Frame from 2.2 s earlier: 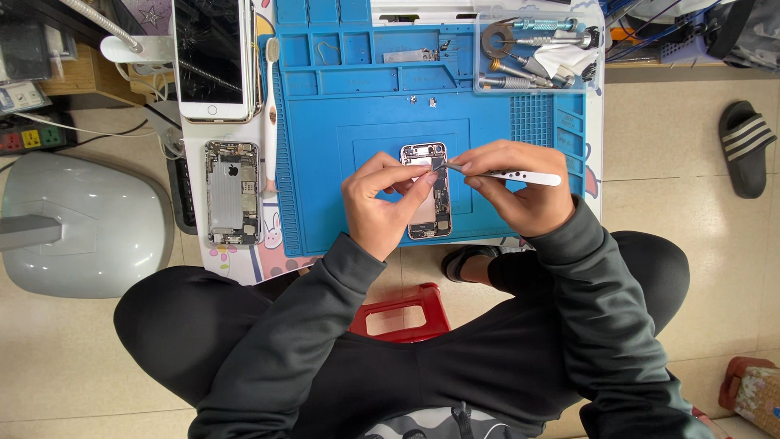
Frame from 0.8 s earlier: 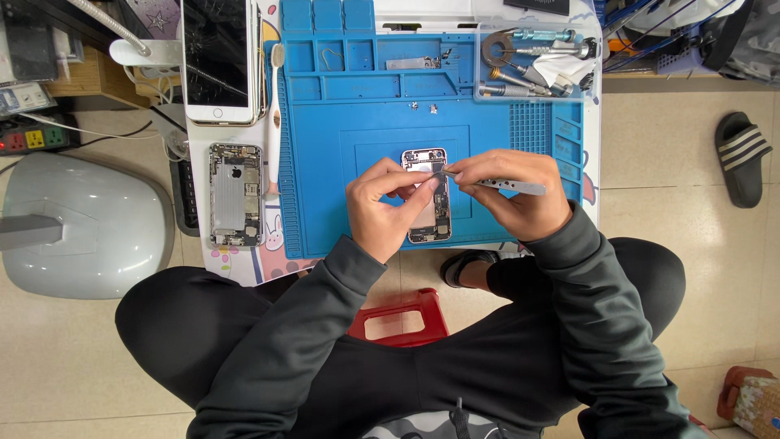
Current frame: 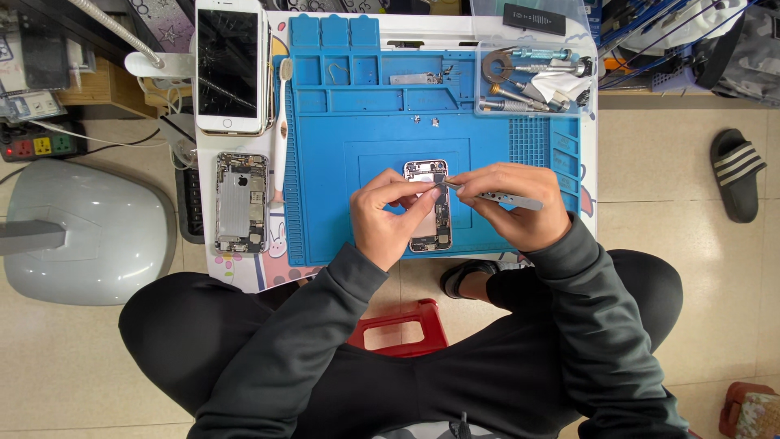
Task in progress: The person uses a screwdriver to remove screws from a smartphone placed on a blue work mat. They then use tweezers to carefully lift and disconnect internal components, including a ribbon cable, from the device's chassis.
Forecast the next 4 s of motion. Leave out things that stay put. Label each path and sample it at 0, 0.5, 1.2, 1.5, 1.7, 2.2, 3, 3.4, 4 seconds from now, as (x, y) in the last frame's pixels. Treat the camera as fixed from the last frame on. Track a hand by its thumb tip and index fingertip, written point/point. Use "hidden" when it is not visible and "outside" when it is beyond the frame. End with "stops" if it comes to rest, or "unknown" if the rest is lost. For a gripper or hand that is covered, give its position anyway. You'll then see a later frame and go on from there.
metal tweezers: (496, 196) (497, 195) (495, 199) (496, 197) (499, 198) (498, 192) (515, 134) (513, 137) (483, 158)
small black ribbon cable: (444, 184) (443, 185) (440, 184) (441, 183) (441, 184) (443, 188) (476, 140) (474, 141) (450, 166)
left hand: (436, 192)/(434, 183) (438, 193)/(434, 184) (433, 191)/(433, 183) (433, 191)/(433, 183) (435, 192)/(435, 185) (442, 195)/(435, 184) (394, 175)/(400, 199) (389, 186)/(401, 185) (433, 204)/(430, 174)
right hand: (459, 192)/(455, 198) (456, 189)/(454, 196) (456, 190)/(455, 198) (454, 192)/(454, 200) (454, 193)/(454, 199) (458, 187)/(458, 193) (499, 133)/(497, 131) (497, 137)/(493, 133) (460, 159)/(464, 159)

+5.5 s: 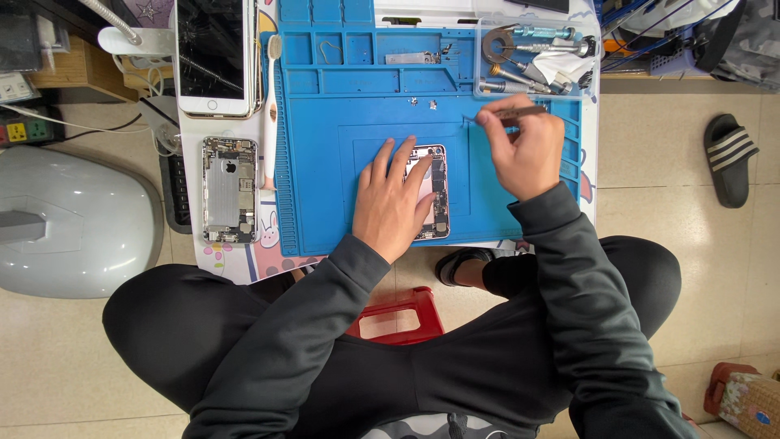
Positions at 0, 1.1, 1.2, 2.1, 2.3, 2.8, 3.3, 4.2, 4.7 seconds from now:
metal tweezers: (509, 113) (507, 100) (508, 101) (521, 142) (534, 107) (516, 101) stops
small black ribbon cable: (467, 121) (472, 111) (471, 111) (465, 105) stops
right hand: (486, 112)/(484, 116) (488, 101)/(493, 102) (490, 100)/(494, 101) (511, 134)/(508, 126) (509, 107)/(507, 106) (496, 96)/(495, 106) (492, 86)/(486, 97) (498, 87)/(491, 97) (490, 90)/(487, 102)

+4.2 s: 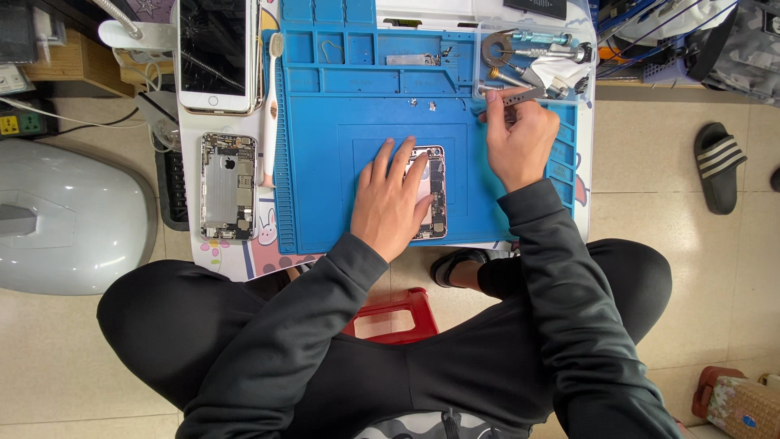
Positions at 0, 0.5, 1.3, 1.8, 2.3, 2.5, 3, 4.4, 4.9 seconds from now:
metal tweezers: (512, 100) (511, 102) (526, 126) (524, 130) (514, 129) (518, 122) (514, 130) (506, 128) (517, 128)
right hand: (496, 91)/(489, 101) (489, 94)/(486, 105) (503, 119)/(506, 123) (504, 121)/(502, 125) (492, 126)/(498, 116) (496, 123)/(500, 114) (493, 127)/(498, 121) (489, 127)/(490, 127) (500, 129)/(501, 128)

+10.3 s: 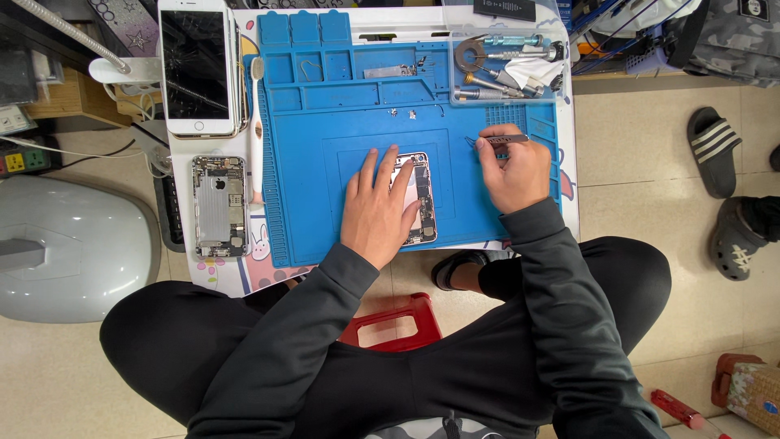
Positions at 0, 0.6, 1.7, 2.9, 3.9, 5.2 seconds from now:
metal tweezers: (498, 139) (501, 145) (501, 149) (503, 150) (479, 124) (484, 144)
right hand: (484, 141)/(485, 139) (485, 145)/(487, 144) (487, 148)/(486, 145) (489, 149)/(488, 146) (461, 124)/(460, 123) (474, 136)/(469, 131)

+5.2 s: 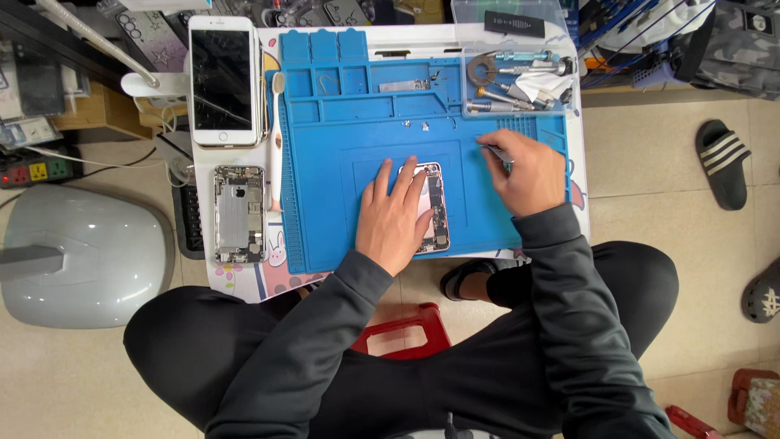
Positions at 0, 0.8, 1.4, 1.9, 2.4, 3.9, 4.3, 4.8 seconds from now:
metal tweezers: (497, 154) (479, 167) (479, 167) (479, 167) (479, 167) (479, 167) hidden hidden
gray precision screwdriver with gold end: (503, 99) (503, 99) (503, 99) (503, 99) (500, 93) (461, 136) (450, 153) (448, 154)
left hand: (432, 209)/(423, 174) (427, 206)/(409, 171) (433, 225)/(411, 180) (428, 225)/(417, 179) (430, 225)/(420, 189) (452, 246)/(429, 190) stops
right hand: (487, 146)/(482, 141) (489, 173)/(478, 159) (507, 133)/(504, 121) (519, 89)/(524, 82) (502, 88)/(500, 88) (448, 150)/(470, 108) (431, 164)/(475, 128) (432, 162)/(473, 127)

